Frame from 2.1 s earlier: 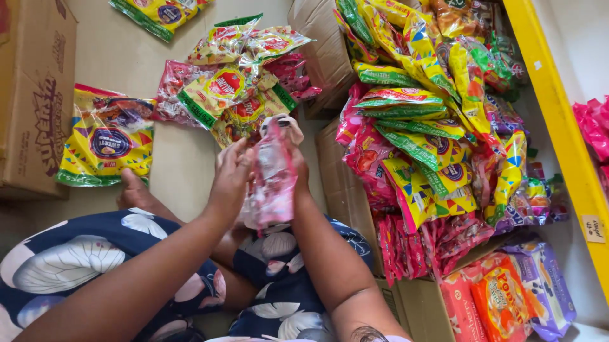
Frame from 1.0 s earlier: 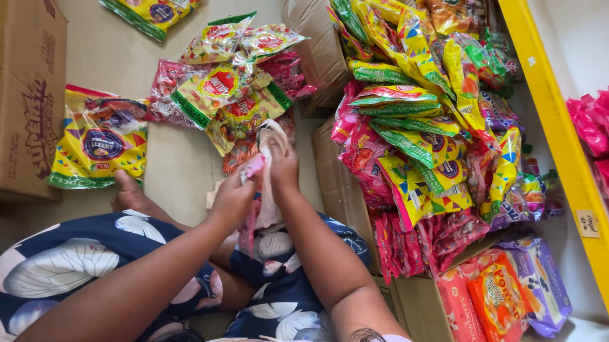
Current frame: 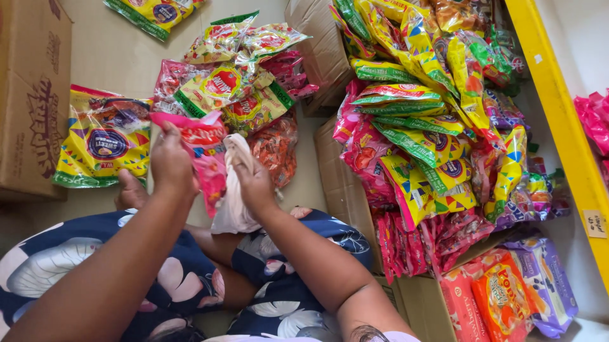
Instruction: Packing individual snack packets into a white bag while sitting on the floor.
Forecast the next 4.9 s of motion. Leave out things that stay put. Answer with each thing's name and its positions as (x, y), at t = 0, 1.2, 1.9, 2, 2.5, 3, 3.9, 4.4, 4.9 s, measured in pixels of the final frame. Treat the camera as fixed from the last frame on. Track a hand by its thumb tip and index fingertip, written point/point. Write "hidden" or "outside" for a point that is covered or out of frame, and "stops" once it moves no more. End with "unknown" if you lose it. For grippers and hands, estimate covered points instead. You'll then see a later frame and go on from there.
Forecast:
pink candy packet: (204, 158) (266, 182) (265, 186) (259, 190) (244, 191) (231, 177) (244, 184) (246, 184) (243, 172)
white cloth: (234, 188) (270, 196) (277, 172) (273, 181) (257, 184) (247, 189) (256, 196) (261, 186) (267, 176)
left hand: (170, 128)/(184, 131) (266, 182)/(262, 149) (263, 187)/(274, 164) (261, 179)/(270, 162) (244, 172)/(254, 175) (223, 151)/(233, 162) (266, 170)/(233, 155) (267, 180)/(253, 182) (251, 159)/(252, 157)
right hand: (238, 158)/(233, 157) (276, 148)/(273, 143) (281, 142)/(278, 133) (275, 144)/(273, 135) (256, 157)/(257, 150) (250, 161)/(251, 146) (254, 146)/(245, 149) (266, 149)/(260, 150) (282, 137)/(266, 138)

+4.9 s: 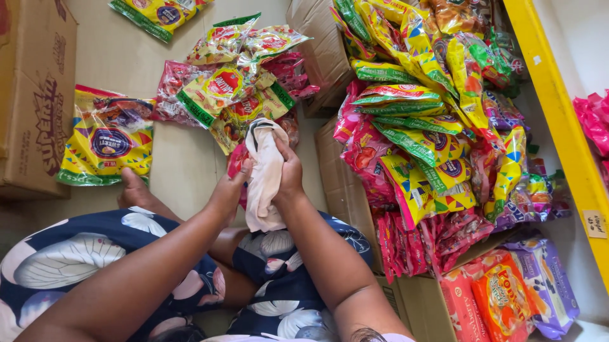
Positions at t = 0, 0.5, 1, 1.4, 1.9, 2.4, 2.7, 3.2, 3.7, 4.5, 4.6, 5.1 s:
pink candy packet: (240, 171) (222, 141) (254, 165) (221, 139) (228, 147) (223, 141) (238, 142) (203, 138) (251, 161) (249, 162) (233, 153) (229, 152)
white cloth: (265, 176) (244, 177) (265, 190) (236, 186) (247, 201) (239, 194) (248, 186) (220, 196) (265, 189) (257, 195) (245, 190) (249, 183)
left hand: (248, 158)/(249, 156) (228, 152)/(231, 146) (249, 181)/(256, 165) (225, 160)/(230, 144) (189, 131)/(197, 131) (223, 150)/(214, 134) (250, 159)/(236, 128) (210, 138)/(208, 139) (261, 176)/(256, 162) (249, 163)/(252, 159) (229, 150)/(236, 157) (230, 152)/(232, 152)
right hand: (280, 136)/(263, 138) (261, 153)/(256, 141) (272, 146)/(275, 128) (237, 166)/(240, 159) (264, 144)/(250, 143) (242, 156)/(240, 141) (253, 155)/(259, 139) (224, 174)/(224, 172) (273, 147)/(270, 148) (262, 149)/(257, 134) (249, 158)/(244, 142) (254, 155)/(245, 161)

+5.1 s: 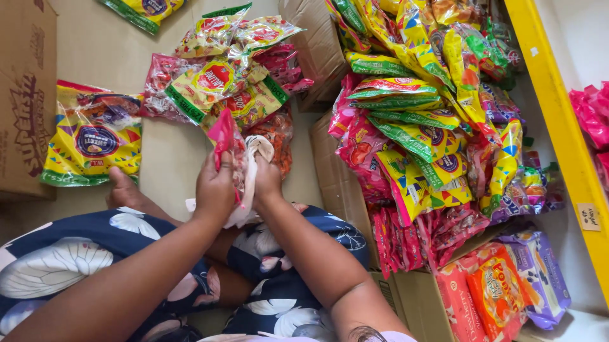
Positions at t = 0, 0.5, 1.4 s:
pink candy packet: (228, 152) (218, 142) (220, 148)
white cloth: (249, 182) (235, 194) (231, 186)
left hand: (230, 152)/(232, 152) (214, 139)/(220, 143) (217, 144)/(219, 136)
right hand: (255, 154)/(246, 159) (244, 165)/(241, 158) (232, 176)/(234, 152)

